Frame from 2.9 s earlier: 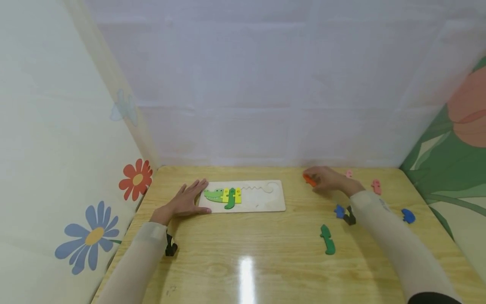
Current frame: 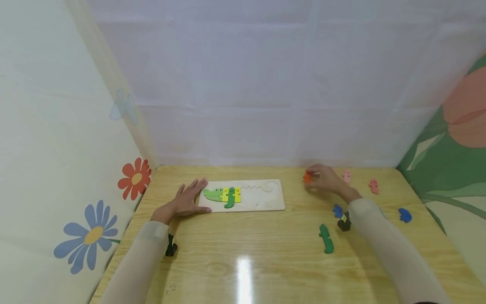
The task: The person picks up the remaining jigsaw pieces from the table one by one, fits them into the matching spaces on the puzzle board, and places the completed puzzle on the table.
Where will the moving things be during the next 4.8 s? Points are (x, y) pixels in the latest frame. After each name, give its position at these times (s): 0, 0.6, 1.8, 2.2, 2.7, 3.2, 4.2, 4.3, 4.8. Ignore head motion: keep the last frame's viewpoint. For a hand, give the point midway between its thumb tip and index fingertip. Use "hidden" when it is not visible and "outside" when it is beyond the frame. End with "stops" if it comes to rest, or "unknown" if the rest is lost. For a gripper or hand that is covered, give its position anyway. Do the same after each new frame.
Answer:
orange puzzle piece: (307, 178) (303, 180) (290, 183) (284, 182) (276, 184) (269, 187) (255, 191) (255, 191) (250, 192)
right hand: (298, 179) (294, 181) (280, 184) (274, 183) (266, 186) (259, 187) (245, 191) (245, 191) (240, 191)

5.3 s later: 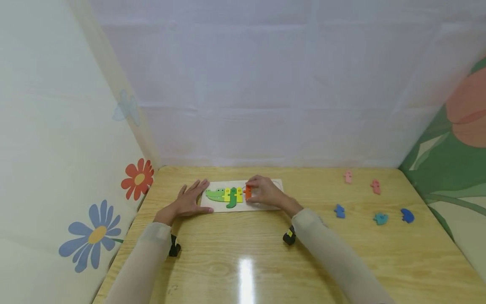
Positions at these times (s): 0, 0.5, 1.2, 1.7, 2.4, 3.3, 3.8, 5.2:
right hand: (238, 193) (237, 194) (234, 195) (234, 195) (234, 195) (238, 193) (244, 191) (274, 186)

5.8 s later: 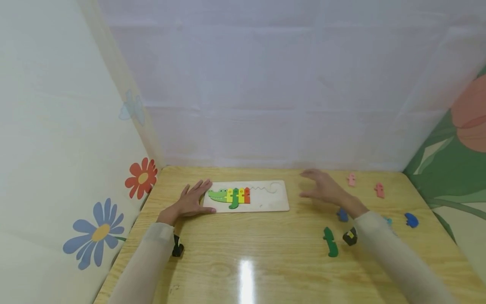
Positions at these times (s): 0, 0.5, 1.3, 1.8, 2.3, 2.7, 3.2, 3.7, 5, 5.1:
right hand: (293, 185) (307, 182) (326, 180) (334, 179) (339, 177) (341, 177) (342, 179) stops

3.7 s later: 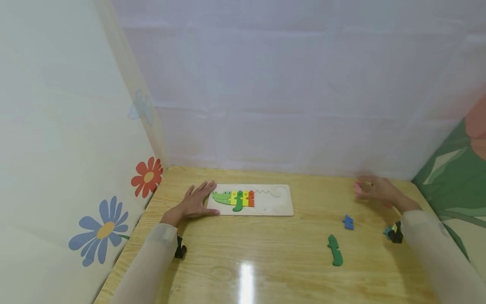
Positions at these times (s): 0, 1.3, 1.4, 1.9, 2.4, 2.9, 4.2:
light pink puzzle piece: (358, 188) (358, 189) (358, 190) (356, 192) (355, 193) (356, 191) (348, 190)

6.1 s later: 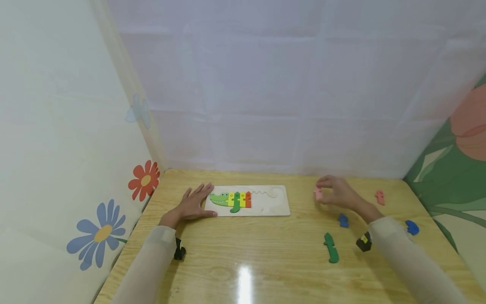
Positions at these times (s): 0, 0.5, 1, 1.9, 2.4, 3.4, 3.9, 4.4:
light pink puzzle piece: (318, 193) (311, 194) (304, 194) (291, 197) (284, 200) (267, 199) (262, 200) (260, 200)
right hand: (309, 192) (303, 193) (295, 193) (282, 197) (275, 200) (257, 199) (252, 200) (249, 201)

